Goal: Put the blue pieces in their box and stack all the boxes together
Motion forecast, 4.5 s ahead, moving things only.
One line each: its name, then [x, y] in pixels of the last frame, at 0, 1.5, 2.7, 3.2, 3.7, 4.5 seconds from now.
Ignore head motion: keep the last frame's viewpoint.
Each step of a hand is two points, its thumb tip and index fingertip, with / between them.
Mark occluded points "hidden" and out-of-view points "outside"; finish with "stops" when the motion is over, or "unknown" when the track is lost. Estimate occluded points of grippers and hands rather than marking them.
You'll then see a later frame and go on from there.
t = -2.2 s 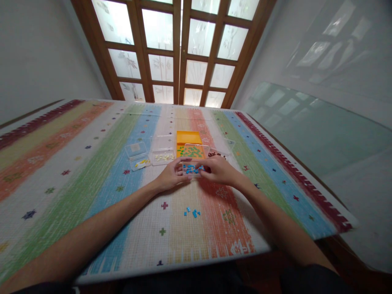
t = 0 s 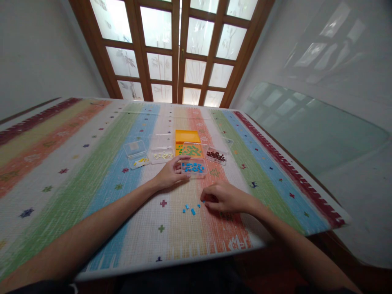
right hand: [209, 204]/[202, 205] [203, 202]/[199, 204] [187, 166]/[182, 169] [186, 166]/[182, 168] [185, 167]/[179, 162] [196, 217]/[194, 214]

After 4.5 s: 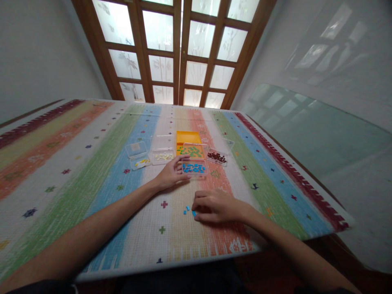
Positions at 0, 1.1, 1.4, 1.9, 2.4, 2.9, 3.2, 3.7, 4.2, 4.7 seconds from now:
small blue piece: [194, 214] [191, 169] hidden hidden hidden hidden hidden hidden hidden hidden
small blue piece: [187, 208] [187, 208] [187, 208] [187, 208] [187, 208] [187, 208] [188, 207] [192, 168] hidden hidden
right hand: [197, 219]/[195, 215] [192, 171]/[198, 177] [193, 172]/[194, 177] [192, 172]/[190, 175] [193, 170]/[188, 173] [193, 184]/[190, 184] [191, 209]/[189, 211] [193, 170]/[192, 171] [193, 169]/[191, 171] [193, 177]/[190, 178]

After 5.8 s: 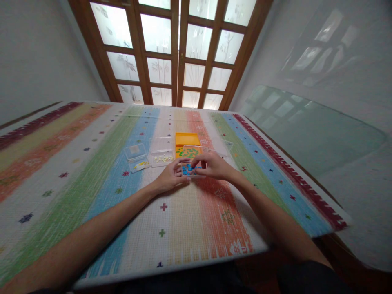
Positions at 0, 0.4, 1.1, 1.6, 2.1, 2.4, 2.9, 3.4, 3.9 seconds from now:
clear box of blue pieces: [190, 170] [190, 170] [190, 170] [194, 169] [199, 170] [204, 171] [205, 172] [203, 167] [201, 171]
left hand: [191, 181]/[190, 162] [191, 181]/[190, 162] [191, 182]/[190, 162] [191, 181]/[183, 164] [192, 183]/[183, 164] [195, 186]/[188, 161] [196, 185]/[188, 153] [192, 179]/[186, 150] [189, 182]/[184, 161]
right hand: [194, 170]/[192, 170] [192, 171]/[190, 173] [195, 170]/[191, 172] [209, 168]/[212, 153] [201, 184]/[210, 149] [207, 185]/[216, 151] [207, 185]/[213, 154] [206, 184]/[209, 146] [202, 181]/[205, 161]

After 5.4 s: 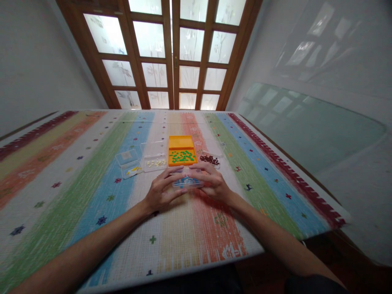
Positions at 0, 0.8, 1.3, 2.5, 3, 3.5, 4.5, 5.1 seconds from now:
clear box of blue pieces: [187, 180] [187, 183] [187, 193] stops
clear box of dark red pieces: [209, 160] [209, 160] [209, 160] [201, 164] [188, 174] [188, 173] [185, 175] [186, 180]
left hand: [185, 191]/[187, 176] [184, 197]/[186, 173] [183, 197]/[184, 171] [184, 188]/[175, 158] [185, 189]/[174, 155] [183, 186]/[174, 165] [183, 186]/[184, 168] [181, 193]/[181, 169]
right hand: [194, 185]/[187, 176] [194, 198]/[187, 176] [209, 169]/[214, 157] [210, 152]/[209, 154] [198, 161]/[196, 162] [194, 187]/[193, 159] [193, 191]/[185, 173] [194, 196]/[186, 168]

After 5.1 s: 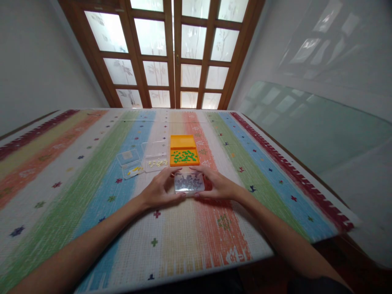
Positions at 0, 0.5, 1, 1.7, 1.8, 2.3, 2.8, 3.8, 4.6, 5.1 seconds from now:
clear box of pale yellow pieces: [156, 163] [156, 163] [157, 162] [166, 157] [173, 158] [190, 169] [190, 173] [188, 174] [190, 179] [189, 180]
left hand: [183, 194]/[184, 170] [182, 199]/[183, 171] [159, 169]/[161, 167] [163, 164]/[167, 165] [170, 168]/[174, 170] [183, 181]/[190, 166] [183, 186]/[174, 149] [183, 183]/[181, 173] [184, 189]/[185, 170] [181, 194]/[182, 169]
right hand: [197, 197]/[189, 169] [197, 198]/[191, 171] [197, 203]/[189, 167] [196, 187]/[198, 150] [194, 186]/[200, 146] [197, 184]/[201, 146] [201, 186]/[203, 155] [204, 183]/[197, 169] [199, 192]/[194, 165] [200, 192]/[194, 170]

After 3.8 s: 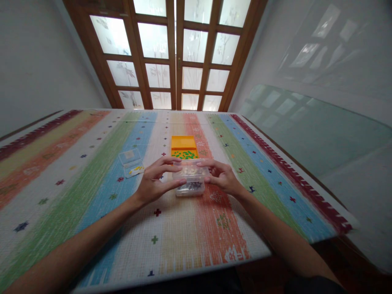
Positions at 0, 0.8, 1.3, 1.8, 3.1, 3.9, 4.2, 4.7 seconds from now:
clear box of pale yellow pieces: [189, 171] [190, 177] [190, 178] [190, 179] [189, 182] [189, 182] [189, 182] hidden
small clear box of yellow pieces: [134, 169] [134, 169] [134, 169] [134, 169] [140, 160] [189, 175] stops
left hand: [183, 182]/[182, 172] [184, 188]/[185, 169] [181, 193]/[182, 169] [180, 194]/[182, 168] [142, 165]/[135, 149] [186, 187]/[185, 171] [187, 190]/[188, 172] [187, 187]/[187, 176]
right hand: [204, 182]/[197, 168] [199, 191]/[194, 165] [200, 192]/[194, 170] [200, 193]/[194, 170] [202, 187]/[201, 153] [194, 185]/[191, 168] [195, 184]/[190, 172] [196, 183]/[190, 177]

